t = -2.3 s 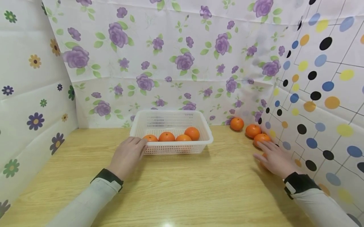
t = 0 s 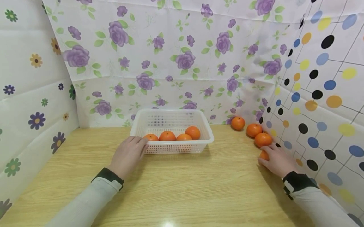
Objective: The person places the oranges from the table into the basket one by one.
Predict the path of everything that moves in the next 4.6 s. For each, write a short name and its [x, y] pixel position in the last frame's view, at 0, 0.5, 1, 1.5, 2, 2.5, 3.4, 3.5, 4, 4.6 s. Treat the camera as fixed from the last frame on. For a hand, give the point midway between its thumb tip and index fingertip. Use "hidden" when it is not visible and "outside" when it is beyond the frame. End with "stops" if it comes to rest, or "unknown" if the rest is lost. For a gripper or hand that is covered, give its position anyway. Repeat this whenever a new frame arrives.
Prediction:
orange: [267, 156] [261, 152] [252, 147] [242, 140] [232, 132] [222, 125] [196, 128] [195, 130] stops
right hand: [256, 153] [250, 149] [241, 144] [232, 138] [222, 130] [213, 123] [189, 128] [188, 129] stops

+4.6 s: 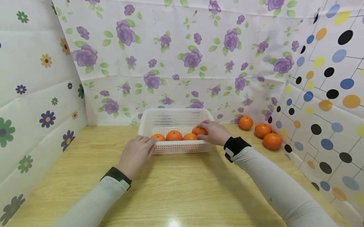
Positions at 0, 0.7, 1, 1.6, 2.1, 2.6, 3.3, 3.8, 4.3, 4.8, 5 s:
right hand: [195, 131] [197, 131] [206, 129] [215, 129] [225, 130] [238, 133] [250, 135] [254, 136] [257, 137] stops

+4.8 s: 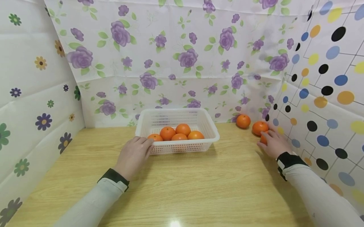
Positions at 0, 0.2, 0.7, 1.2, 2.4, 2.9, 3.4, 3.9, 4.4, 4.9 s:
orange: [269, 139] [269, 139] [269, 139] [268, 138] [266, 139] [265, 139] [264, 140] [256, 136] [242, 130] [230, 125]
right hand: [255, 136] [255, 136] [256, 136] [258, 136] [258, 137] [256, 138] [254, 137] [247, 134] [235, 130] [222, 123]

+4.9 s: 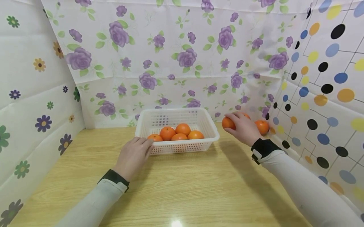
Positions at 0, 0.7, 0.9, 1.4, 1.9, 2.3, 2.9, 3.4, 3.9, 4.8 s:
orange: [229, 124] [212, 119] [208, 119] [201, 119] [198, 120] [197, 122] [197, 123] [197, 124] [197, 125] [195, 127]
right hand: [222, 122] [205, 118] [202, 118] [195, 118] [191, 119] [190, 121] [190, 122] stops

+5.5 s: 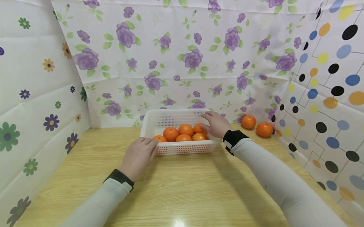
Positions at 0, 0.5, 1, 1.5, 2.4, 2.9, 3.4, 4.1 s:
right hand: [198, 120] [204, 117] [214, 117] [223, 117] [236, 118] [242, 118] [247, 120] [254, 124]

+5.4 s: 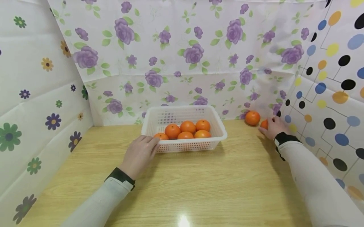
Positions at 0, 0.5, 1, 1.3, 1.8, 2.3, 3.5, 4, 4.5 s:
orange: [268, 125] [266, 127] [265, 128] [265, 128] [260, 126] [252, 123] [227, 117] [213, 114] [194, 117]
right hand: [259, 123] [258, 125] [258, 127] [257, 127] [253, 124] [244, 123] [220, 116] [207, 114] [189, 117]

